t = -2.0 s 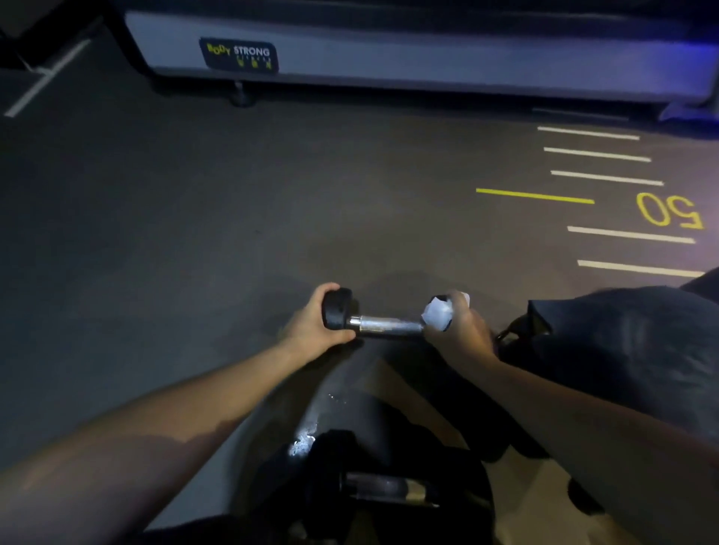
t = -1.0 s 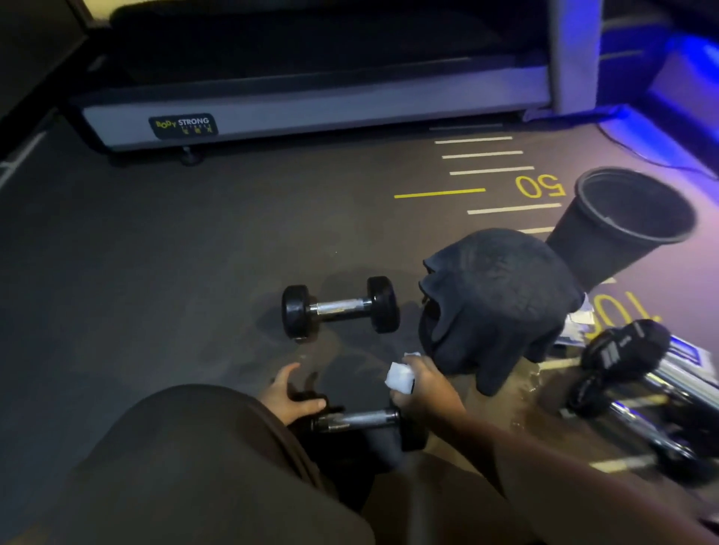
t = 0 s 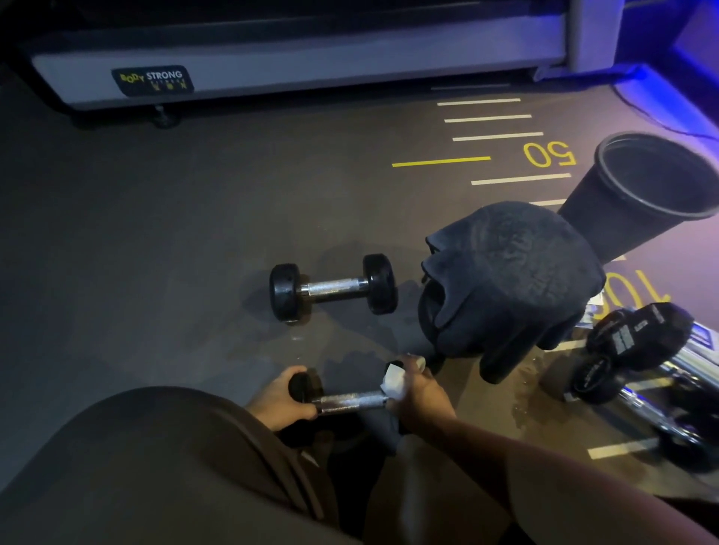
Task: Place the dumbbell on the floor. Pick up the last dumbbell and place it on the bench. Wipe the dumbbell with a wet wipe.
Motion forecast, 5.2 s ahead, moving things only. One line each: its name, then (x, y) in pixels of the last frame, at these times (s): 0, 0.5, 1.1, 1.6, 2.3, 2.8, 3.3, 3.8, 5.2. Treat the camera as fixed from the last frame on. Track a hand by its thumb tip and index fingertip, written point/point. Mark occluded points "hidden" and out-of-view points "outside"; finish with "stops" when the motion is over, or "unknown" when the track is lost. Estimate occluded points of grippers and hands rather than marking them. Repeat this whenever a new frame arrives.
black dumbbell with chrome handle: (351, 401) (323, 347) (484, 170) (596, 194) (564, 211) (569, 213) (573, 208) (576, 208) (567, 212)
white wet wipe: (394, 380) (374, 330) (588, 142) (699, 182) (654, 207) (575, 215) (522, 206) (529, 205) (518, 215)
left hand: (315, 416)/(307, 370) (281, 361)/(275, 311) (432, 173)/(416, 90) (558, 182)/(549, 116) (516, 233)/(515, 138) (502, 242)/(516, 138) stops
right hand: (387, 399)/(402, 362) (359, 348)/(380, 299) (565, 178)/(600, 96) (672, 207)/(714, 143) (620, 230)/(664, 166) (565, 245)/(578, 158) (501, 254)/(530, 128) (533, 247)/(539, 159) (509, 231)/(511, 192)

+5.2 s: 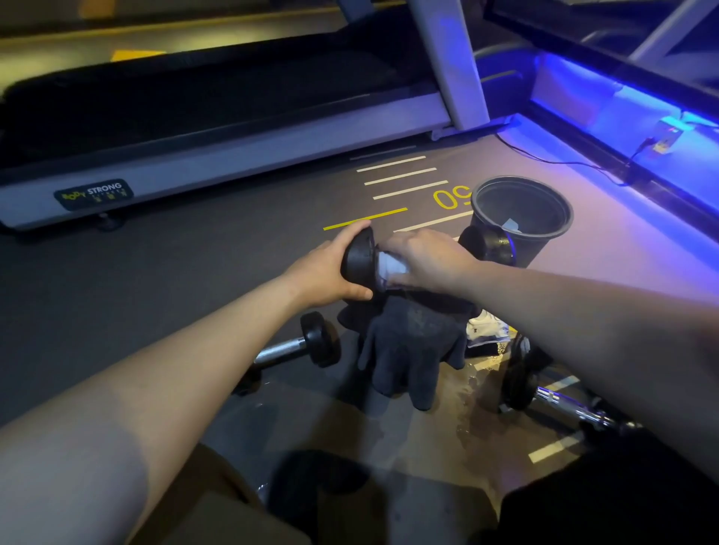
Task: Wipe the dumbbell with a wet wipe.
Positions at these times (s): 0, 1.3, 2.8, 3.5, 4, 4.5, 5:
white wet wipe: (390, 267) (386, 267) (437, 271) (393, 266) (392, 267) (444, 267) (445, 264)
right hand: (385, 281)/(382, 251) (386, 271)/(389, 254) (440, 274)/(451, 247) (399, 278)/(406, 266) (392, 276)/(400, 262) (445, 275)/(461, 255) (439, 282)/(453, 258)

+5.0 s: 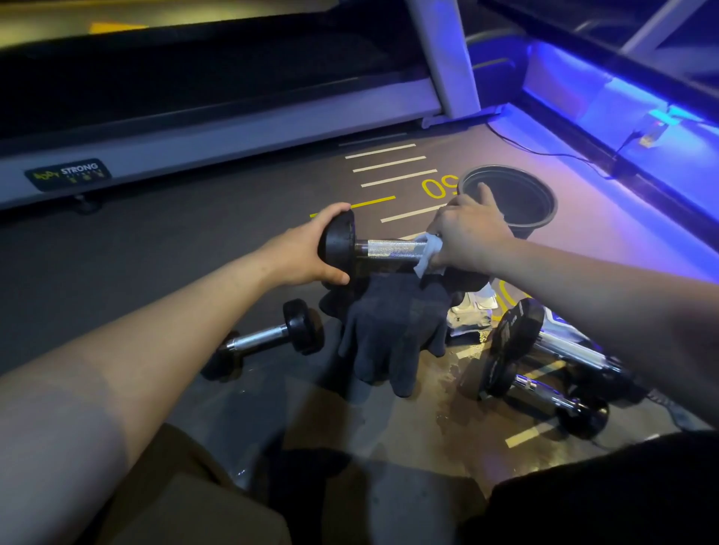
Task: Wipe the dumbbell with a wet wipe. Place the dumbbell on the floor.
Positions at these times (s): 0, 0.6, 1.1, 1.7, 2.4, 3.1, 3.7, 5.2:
black dumbbell with chrome handle: (398, 249) (394, 243) (397, 250) (402, 250) (406, 248) (356, 253) (171, 325) (262, 384)
white wet wipe: (427, 252) (364, 249) (411, 250) (441, 232) (445, 239) (404, 238) (244, 290) (296, 365)
left hand: (346, 282)/(348, 204) (345, 283)/(345, 203) (346, 282)/(348, 204) (365, 264)/(353, 206) (369, 244)/(347, 209) (317, 251)/(296, 207) (148, 328)/(117, 287) (221, 405)/(195, 371)
right hand: (420, 270)/(435, 246) (363, 261)/(369, 245) (418, 253)/(425, 241) (445, 240)/(445, 212) (449, 249)/(464, 222) (406, 247)/(422, 216) (244, 303)/(258, 264) (298, 370)/(306, 368)

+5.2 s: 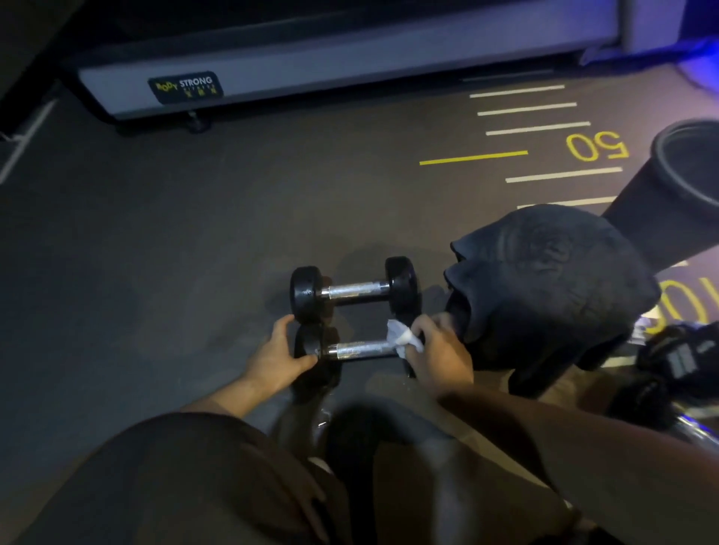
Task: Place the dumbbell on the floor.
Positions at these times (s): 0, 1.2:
black dumbbell with chrome handle: (365, 349) (423, 379)
white wet wipe: (402, 336) outside
left hand: (316, 358)/(292, 316) (617, 187)/(625, 113)
right hand: (404, 343)/(413, 341) outside

